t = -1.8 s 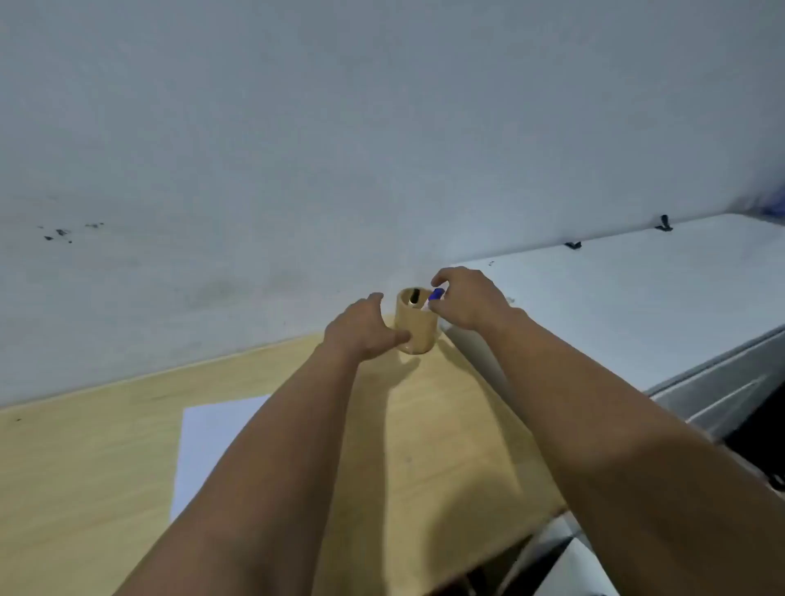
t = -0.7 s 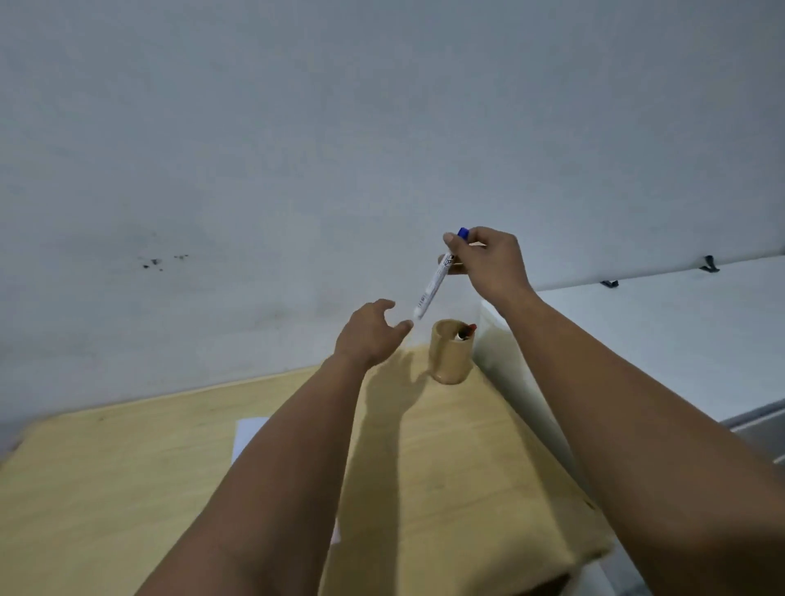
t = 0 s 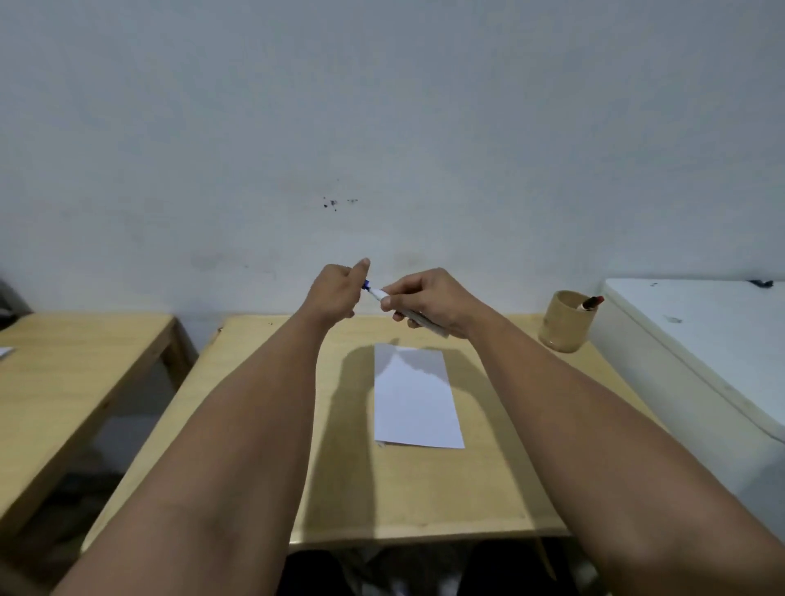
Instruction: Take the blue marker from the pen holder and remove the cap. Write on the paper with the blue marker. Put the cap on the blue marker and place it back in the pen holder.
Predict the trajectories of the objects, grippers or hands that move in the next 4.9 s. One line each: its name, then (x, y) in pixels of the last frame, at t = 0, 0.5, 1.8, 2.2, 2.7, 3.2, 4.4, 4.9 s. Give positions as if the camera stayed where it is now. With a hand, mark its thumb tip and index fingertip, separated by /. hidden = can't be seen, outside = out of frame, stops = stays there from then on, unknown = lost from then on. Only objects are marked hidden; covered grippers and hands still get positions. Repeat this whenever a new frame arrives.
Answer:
blue marker: (406, 310) (436, 298) (407, 344) (401, 346) (415, 338) (422, 319) (425, 337) (549, 267)
blue marker cap: (364, 285) hidden (348, 359) (348, 359) (348, 359) (348, 357) (397, 324) (552, 233)
left hand: (361, 259)/(353, 294) (356, 350)/(338, 355) (392, 419)/(370, 374) (393, 418)/(369, 373) (394, 419)/(369, 376) (357, 355)/(353, 344) (396, 317)/(397, 323) (522, 252)/(525, 256)
right hand: (389, 308)/(387, 308) (432, 306)/(418, 295) (386, 342)/(390, 352) (378, 342)/(383, 354) (385, 325)/(393, 340) (424, 317)/(427, 320) (433, 347)/(427, 337) (548, 271)/(544, 261)

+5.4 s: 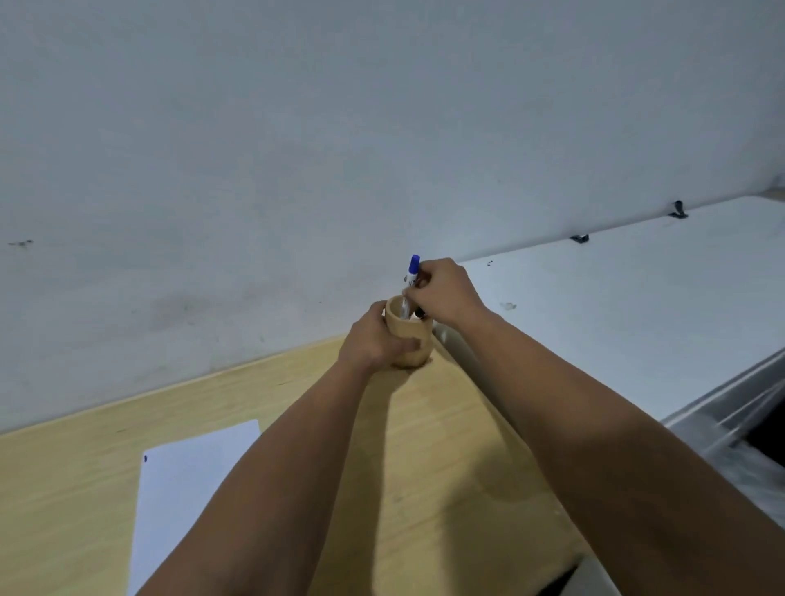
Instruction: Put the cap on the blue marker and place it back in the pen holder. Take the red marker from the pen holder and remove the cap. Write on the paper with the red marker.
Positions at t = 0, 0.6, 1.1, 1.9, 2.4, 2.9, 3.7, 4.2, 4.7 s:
blue marker: (408, 289) (420, 312) stops
blue marker cap: (415, 263) (428, 303) stops
red marker: hidden (416, 312) (402, 235) (168, 393) (232, 367) (177, 428) (176, 449) (178, 419) (154, 433)
red marker cap: hidden (425, 305) (373, 218) hidden hidden (82, 503) (82, 503) (82, 503) hidden
left hand: (421, 343)/(394, 306) (422, 341)/(394, 307) (355, 301)/(358, 315) (76, 434)/(65, 466) (108, 476)/(73, 483) (146, 589)/(144, 515) (145, 586)/(135, 511) (146, 587)/(135, 514) (80, 499)/(89, 492)
right hand: (410, 296)/(408, 293) (430, 317)/(422, 312) (383, 222)/(375, 221) (161, 380)/(152, 382) (220, 332)/(207, 366) (127, 426)/(143, 442) (149, 449)/(154, 470) (160, 389)/(163, 417) (191, 421)/(181, 418)

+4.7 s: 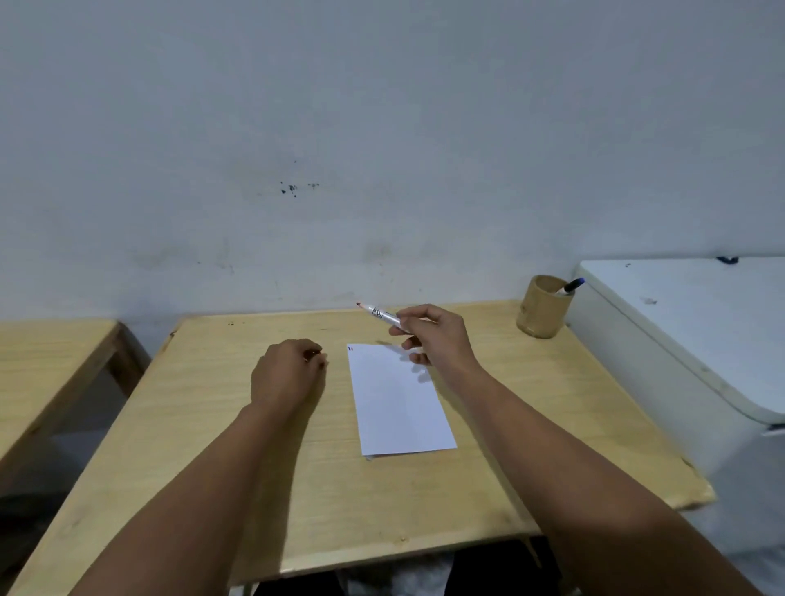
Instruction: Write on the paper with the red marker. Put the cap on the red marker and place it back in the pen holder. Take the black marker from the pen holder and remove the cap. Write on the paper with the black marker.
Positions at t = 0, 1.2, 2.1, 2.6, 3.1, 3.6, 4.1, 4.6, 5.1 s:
red marker: (390, 320) (554, 238) (559, 291) stops
red marker cap: hidden (557, 204) (567, 285) stops
black marker: (562, 292) hidden (564, 291) (584, 233) (417, 316) (394, 304) (424, 293) (392, 323) (385, 341)
black marker cap: (570, 286) hidden (572, 284) (606, 194) (496, 253) (395, 307) (302, 357) stops
left hand: (320, 357)/(321, 356) (512, 257)/(507, 241) (559, 314)/(539, 284) (540, 294)/(517, 273) (390, 258)/(375, 307) (288, 306)/(274, 338) (318, 354)/(288, 352) (363, 409)/(356, 367) (369, 410)/(340, 367)
right hand: (404, 321)/(398, 318) (547, 243)/(550, 231) (571, 296)/(563, 288) (591, 206)/(593, 209) (394, 304)/(387, 303) (388, 300)/(390, 295) (406, 281)/(402, 286) (367, 316)/(364, 325) (363, 342)/(370, 355)

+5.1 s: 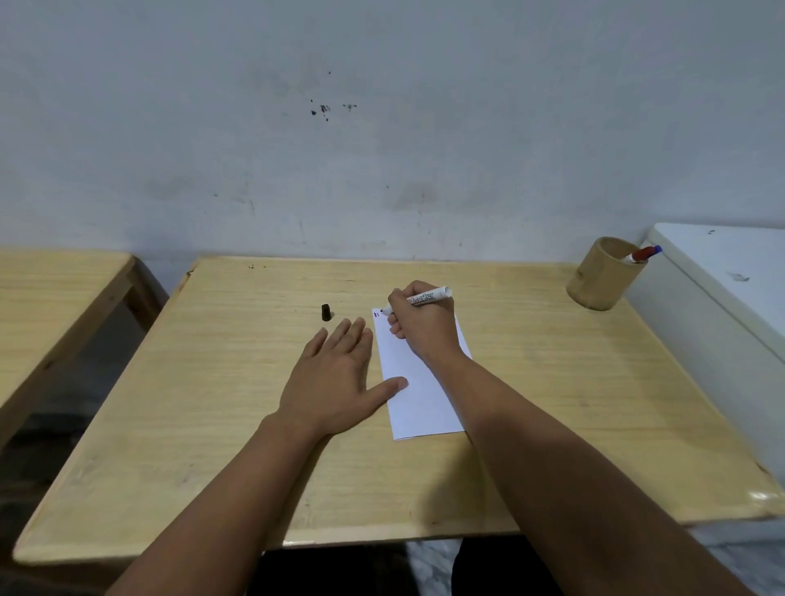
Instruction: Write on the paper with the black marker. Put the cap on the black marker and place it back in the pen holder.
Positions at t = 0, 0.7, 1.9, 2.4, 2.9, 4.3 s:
black marker: (420, 300) (414, 300) (432, 294) (477, 276) (507, 276) hidden
black marker cap: (326, 312) (326, 312) (374, 265) (429, 251) (477, 257) hidden
left hand: (399, 375)/(369, 324) (399, 376)/(366, 325) (369, 258)/(372, 263) (421, 239)/(421, 245) (469, 249)/(471, 256) (626, 282)/(596, 225)
right hand: (395, 299)/(401, 314) (391, 302)/(397, 316) (448, 304)/(438, 291) (494, 291)/(483, 275) (515, 289)/(509, 283) (634, 223)/(642, 208)

